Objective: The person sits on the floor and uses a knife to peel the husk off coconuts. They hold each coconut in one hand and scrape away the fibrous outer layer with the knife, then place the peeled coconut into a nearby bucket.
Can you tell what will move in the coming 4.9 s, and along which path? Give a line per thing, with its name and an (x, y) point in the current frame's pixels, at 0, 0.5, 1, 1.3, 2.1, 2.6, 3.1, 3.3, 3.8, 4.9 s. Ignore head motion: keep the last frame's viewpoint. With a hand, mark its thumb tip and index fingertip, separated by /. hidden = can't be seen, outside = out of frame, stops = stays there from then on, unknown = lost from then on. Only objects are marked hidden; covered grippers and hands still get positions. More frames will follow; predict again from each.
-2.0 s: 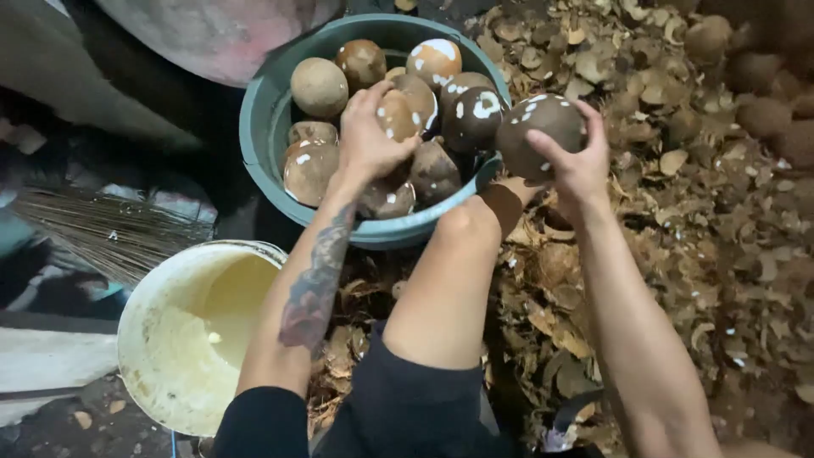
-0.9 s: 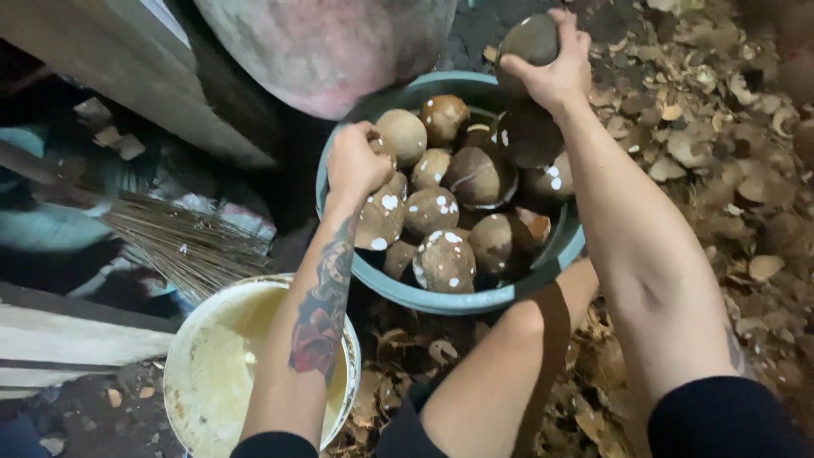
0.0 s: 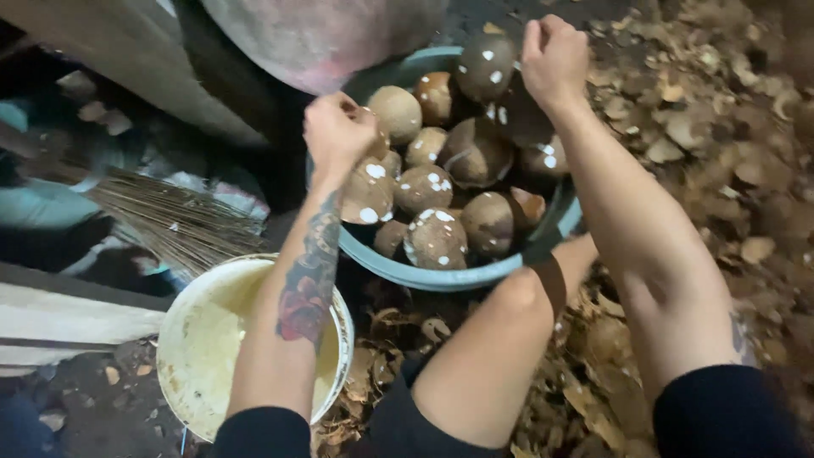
left hand: (362, 116)/(361, 117) (353, 139)/(353, 149) (595, 221)/(595, 220) (621, 368)/(637, 353) (563, 340)/(572, 314) (591, 362)/(595, 333) (601, 378)/(609, 352) (604, 368)/(617, 350) (588, 358)/(596, 338) outside
right hand: (538, 21)/(541, 51) (553, 114)/(552, 80) (703, 319)/(691, 318) outside outside outside outside outside outside outside

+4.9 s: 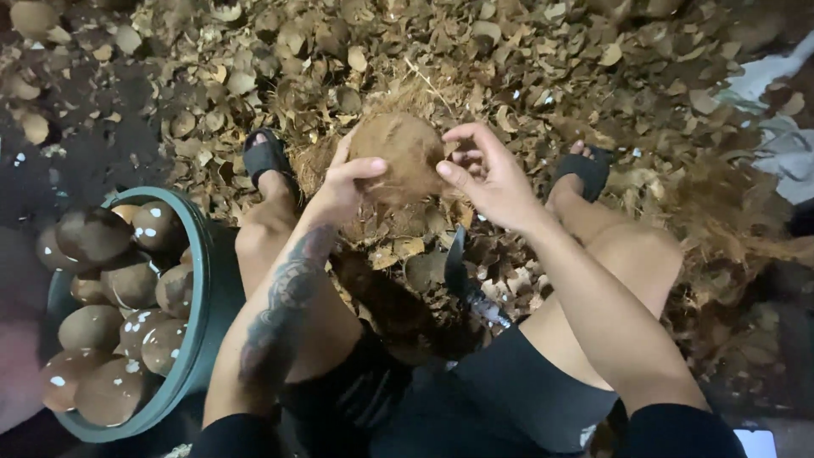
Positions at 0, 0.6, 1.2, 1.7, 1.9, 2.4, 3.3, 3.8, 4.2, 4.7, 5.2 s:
fibrous brown coconut: (396, 156) (423, 167) (420, 164) (432, 170) (425, 165) (419, 176) (416, 174) (412, 181) stops
tuft of coconut husk fiber: (404, 102) (480, 130) (439, 111) (453, 83) (470, 68) (495, 100) (601, 76) (458, 108) (483, 85) (432, 120) (535, 65)
left hand: (397, 163)/(379, 115) (430, 176)/(419, 129) (399, 167)/(417, 116) (452, 192)/(430, 129) (441, 191)/(422, 125) (427, 216)/(418, 137) (408, 185)/(405, 134) (413, 193)/(399, 140) (398, 193)/(391, 139) (398, 205)/(393, 138) (398, 199)/(400, 140)
right hand: (438, 166)/(443, 137) (450, 129)/(478, 128) (441, 150)/(448, 89) (464, 95)/(456, 120) (477, 69)/(453, 82) (473, 104)/(454, 118) (544, 119)/(552, 101) (464, 144)/(471, 131) (466, 110)/(499, 89) (437, 140)/(445, 125) (520, 74)/(564, 71)

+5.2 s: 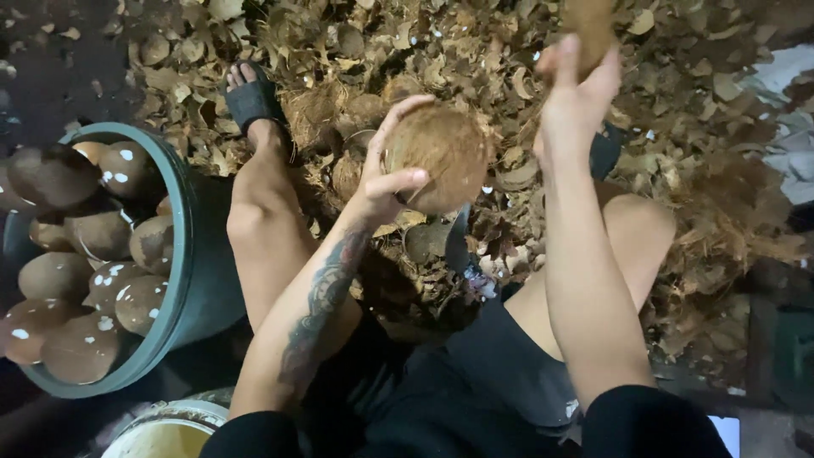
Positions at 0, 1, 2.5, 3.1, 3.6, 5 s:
fibrous brown coconut: (435, 158) (447, 149) (398, 158) (326, 160) (338, 179) (378, 220)
large dark-bladed knife: (458, 252) (458, 252) (458, 252) (458, 252) (462, 243) (426, 299)
tuft of coconut husk fiber: (588, 28) (529, 44) (755, 192) hidden hidden hidden
left hand: (422, 174)/(428, 104) (456, 175)/(434, 106) (363, 145)/(393, 114) (272, 153)/(319, 126) (282, 169)/(329, 152) (352, 202)/(375, 196)
right hand: (572, 38)/(616, 39) (512, 67)/(547, 49) (740, 199)/(795, 206) (540, 256)/(543, 256) (470, 286)/(482, 262) (430, 348)/(433, 354)

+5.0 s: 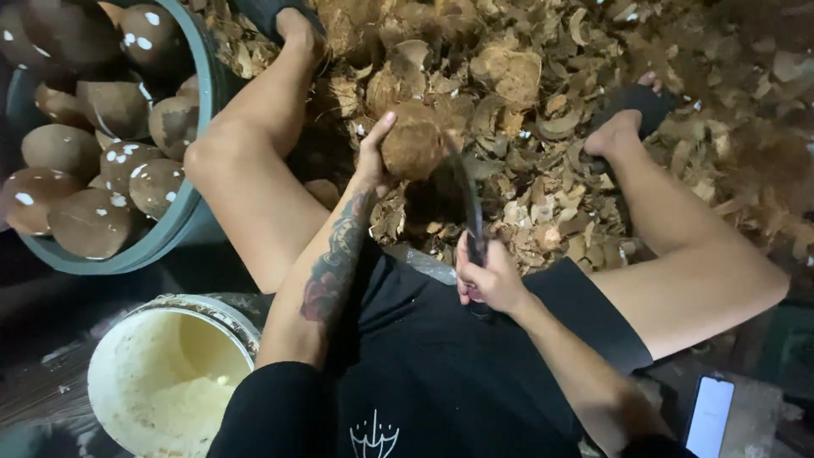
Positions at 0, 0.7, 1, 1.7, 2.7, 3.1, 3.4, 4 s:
large dark-bladed knife: (469, 210) (550, 209) (457, 213) (476, 208) (458, 203) (539, 180) (458, 209) (454, 211)
right hand: (456, 270)/(459, 275) (463, 281)/(468, 291) (452, 259)/(456, 266) (459, 272)/(463, 279) (455, 253)/(459, 263) (477, 265)/(484, 276) (453, 253)/(460, 271) (452, 259)/(457, 271)

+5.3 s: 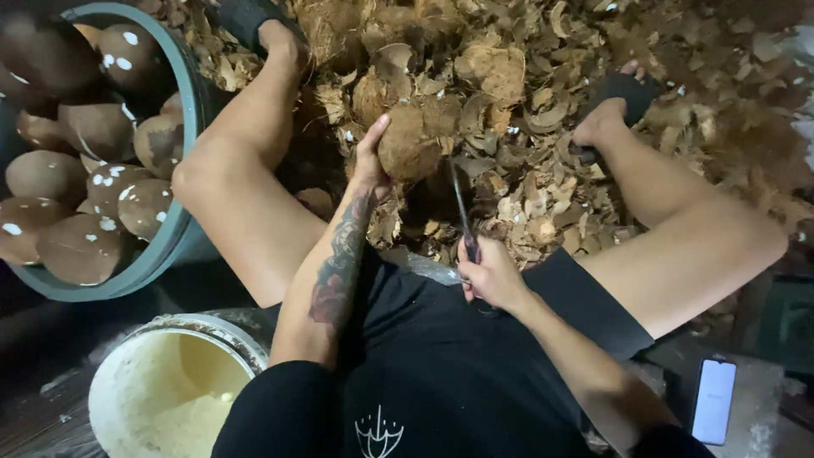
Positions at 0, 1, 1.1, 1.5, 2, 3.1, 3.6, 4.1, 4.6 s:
fibrous brown coconut: (410, 144) (408, 154) (415, 154) (414, 160) (408, 147) stops
large dark-bladed knife: (462, 214) (496, 234) (467, 226) (684, 265) (560, 213) (494, 197) (470, 213) (467, 222) (460, 204)
left hand: (387, 116)/(404, 117) (387, 123)/(410, 127) (386, 120)/(412, 123) (397, 128)/(414, 136) (378, 121)/(406, 123) (376, 113)/(405, 113) (378, 122)/(398, 121) (372, 113)/(402, 113) (390, 122)/(408, 123)
right hand: (458, 268)/(460, 267) (481, 264)/(487, 271) (456, 254)/(461, 260) (502, 270)/(504, 281) (471, 271)/(480, 282) (474, 260)/(478, 261) (459, 269)/(463, 277) (452, 255)/(451, 260) (465, 260)/(466, 262)

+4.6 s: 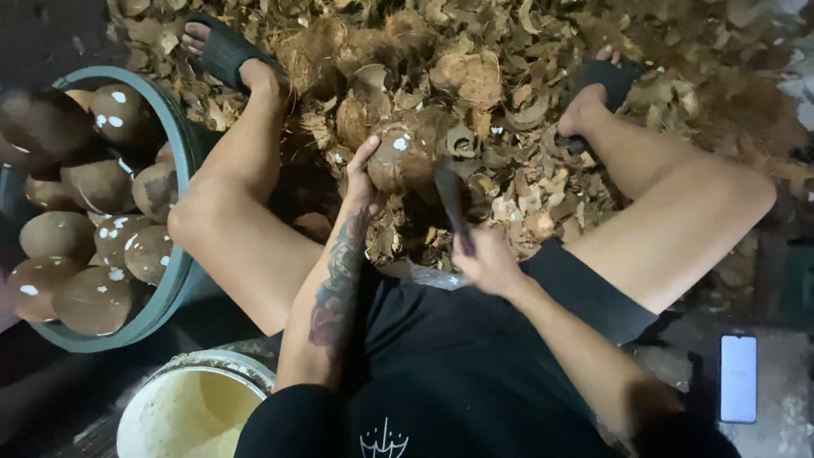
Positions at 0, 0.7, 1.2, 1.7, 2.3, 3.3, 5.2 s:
fibrous brown coconut: (398, 160) (401, 158) (402, 157) (405, 154) (396, 156) (384, 143) (386, 152)
large dark-bladed knife: (454, 209) (455, 208) (482, 204) (465, 213) (467, 213) (485, 192) (469, 220)
left hand: (376, 138)/(395, 136) (368, 136)/(389, 128) (386, 145)/(385, 125) (384, 141)/(392, 127) (359, 137)/(383, 131) (351, 135)/(381, 133) (343, 126)/(380, 119)
right hand: (466, 263)/(467, 266) (455, 262)/(461, 269) (456, 304)/(465, 309) (457, 266)/(461, 272) (462, 262)/(466, 265) (460, 256)/(464, 259) (457, 249)/(456, 254)

